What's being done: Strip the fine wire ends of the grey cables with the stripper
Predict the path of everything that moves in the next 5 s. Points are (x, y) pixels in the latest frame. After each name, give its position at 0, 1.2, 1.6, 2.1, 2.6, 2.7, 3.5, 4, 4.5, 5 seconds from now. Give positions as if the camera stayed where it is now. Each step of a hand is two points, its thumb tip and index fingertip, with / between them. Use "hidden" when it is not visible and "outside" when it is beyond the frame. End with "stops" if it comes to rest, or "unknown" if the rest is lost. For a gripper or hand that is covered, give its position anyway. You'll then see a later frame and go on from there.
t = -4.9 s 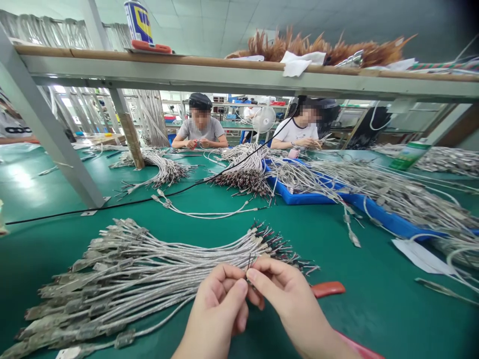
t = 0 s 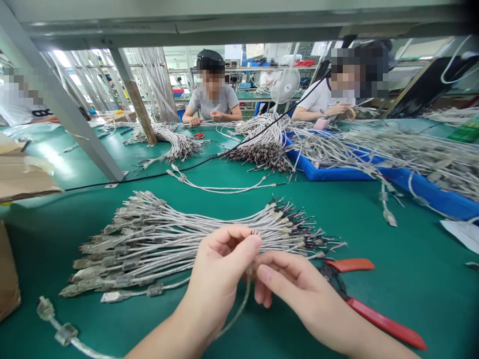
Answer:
grey USB cable with fine wire ends: (249, 271) (279, 255) (278, 248) (272, 247) (275, 248) stops
left hand: (260, 235)/(258, 243) (290, 268)/(294, 267) (282, 255)/(287, 247) (278, 254)/(279, 249) (282, 254)/(279, 252) (282, 254)/(281, 253) (279, 253)/(274, 255) (272, 256)/(275, 257) (284, 255)/(282, 265) (284, 252)/(274, 259)
right hand: (256, 262)/(252, 279) (286, 224)/(288, 237) (289, 226)/(281, 229) (281, 234)/(278, 242) (278, 237)/(277, 244) (277, 240)/(277, 246) (278, 240)/(281, 253) (280, 244)/(283, 250) (280, 239)/(285, 253) (279, 237)/(280, 251)

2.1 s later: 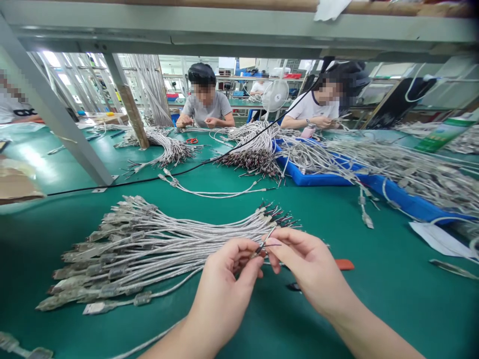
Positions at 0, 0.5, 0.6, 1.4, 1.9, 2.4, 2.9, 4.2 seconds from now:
left hand: (265, 256)/(265, 252) (268, 256)/(266, 255) (269, 256)/(267, 256) (266, 256)/(261, 258) (260, 258)/(262, 259) (269, 257)/(268, 267) (270, 254)/(261, 261) (265, 245)/(266, 271)
right hand: (267, 237)/(265, 245) (265, 240)/(264, 247) (264, 243)/(264, 248) (265, 243)/(267, 255) (266, 247)/(269, 252) (267, 242)/(271, 255) (265, 240)/(266, 254) (271, 236)/(269, 246)

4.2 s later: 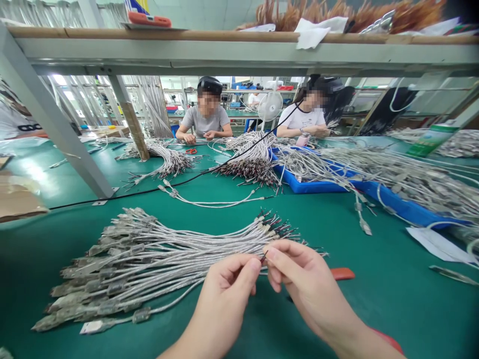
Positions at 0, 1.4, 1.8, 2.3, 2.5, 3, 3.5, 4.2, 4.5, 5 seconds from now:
grey USB cable with fine wire ends: (263, 259) (241, 278) (240, 279) (261, 257) (265, 261) (268, 259) (264, 267) (260, 259) (258, 257) (261, 261)
left hand: (261, 255)/(264, 281) (245, 248)/(247, 261) (242, 246)/(243, 254) (259, 255)/(265, 267) (267, 262)/(266, 278) (274, 267)/(265, 271) (274, 270)/(270, 266) (264, 265)/(265, 282) (265, 260)/(261, 278) (271, 263)/(270, 280)
right hand: (267, 245)/(265, 255) (240, 276)/(239, 292) (239, 281)/(239, 293) (262, 247)/(264, 265) (269, 240)/(274, 263) (275, 239)/(278, 259) (270, 245)/(270, 265) (264, 249)/(261, 263) (258, 256)/(264, 280) (262, 254)/(262, 269)

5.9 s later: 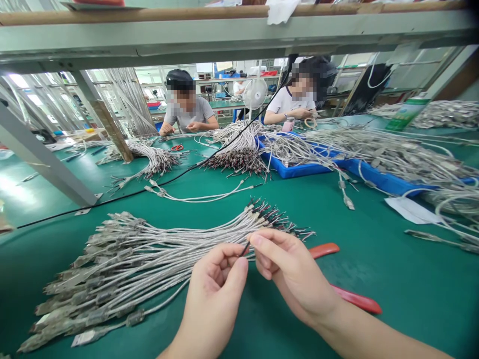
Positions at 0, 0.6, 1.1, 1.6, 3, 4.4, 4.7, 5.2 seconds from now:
grey USB cable with fine wire ends: (245, 249) (244, 249) (243, 246) (242, 245) (240, 244) (239, 244) (227, 240) (235, 245)
left hand: (253, 256)/(250, 255) (248, 251)/(248, 258) (246, 245)/(245, 253) (247, 245)/(245, 255) (244, 244)/(242, 261) (241, 245)/(241, 262) (228, 243)/(229, 253) (237, 246)/(238, 261)
right hand: (250, 234)/(254, 248) (249, 233)/(255, 248) (245, 242)/(243, 254) (243, 245)/(241, 250) (249, 243)/(241, 250) (251, 248)/(238, 245) (241, 251)/(231, 253) (244, 247)/(235, 248)

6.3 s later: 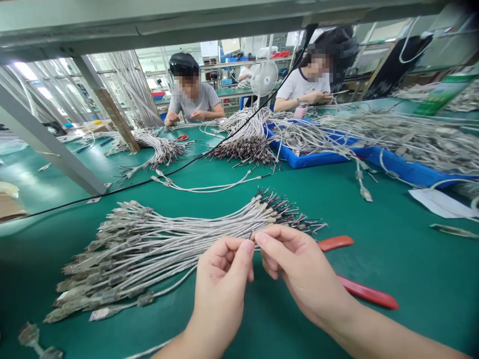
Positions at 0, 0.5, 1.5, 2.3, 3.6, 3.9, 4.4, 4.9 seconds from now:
grey USB cable with fine wire ends: (252, 237) (247, 237) (246, 252) (251, 239) stops
left hand: (254, 241)/(253, 260) (250, 238)/(248, 253) (247, 255)/(253, 246) (256, 240)/(249, 253) (264, 240)/(264, 260) (262, 238)/(262, 257) (261, 239)/(262, 249) (256, 238)/(257, 251)
right hand: (253, 233)/(256, 249) (260, 234)/(250, 242) (257, 228)/(258, 244) (256, 227)/(256, 248) (254, 234)/(247, 241) (258, 235)/(247, 237) stops

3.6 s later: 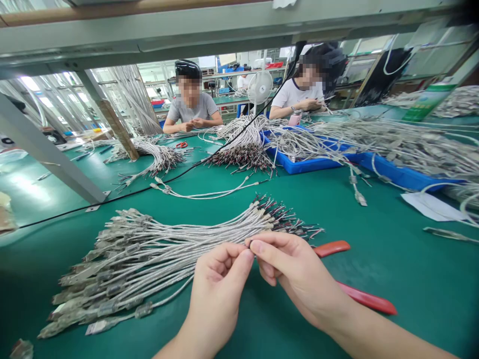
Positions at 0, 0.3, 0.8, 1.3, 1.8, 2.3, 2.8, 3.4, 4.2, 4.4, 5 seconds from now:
grey USB cable with fine wire ends: (249, 247) (249, 246) (250, 246) (249, 245) (250, 245) (250, 244) (244, 246) (234, 241) (230, 242) (229, 239) (228, 239)
red-handled wire stripper: (323, 265) (323, 265) (323, 265) (323, 265) (323, 265) (323, 265) (323, 265) (323, 265) (338, 281) (321, 268) (255, 218)
left hand: (260, 246)/(262, 266) (258, 244)/(259, 263) (258, 244)/(259, 255) (253, 244)/(255, 257) (250, 244)/(250, 262) (252, 242)/(255, 259) (253, 246)/(251, 249) (247, 238)/(242, 244) (247, 240)/(245, 247) (241, 237)/(242, 241) (241, 235)/(245, 247)
right hand: (252, 240)/(244, 247) (255, 241)/(245, 243) (254, 243)/(246, 241) (252, 242)/(245, 242) (253, 242)/(245, 243) (252, 242)/(248, 246) (252, 237)/(250, 244) (259, 218)/(255, 227) (368, 299)/(334, 259) unknown

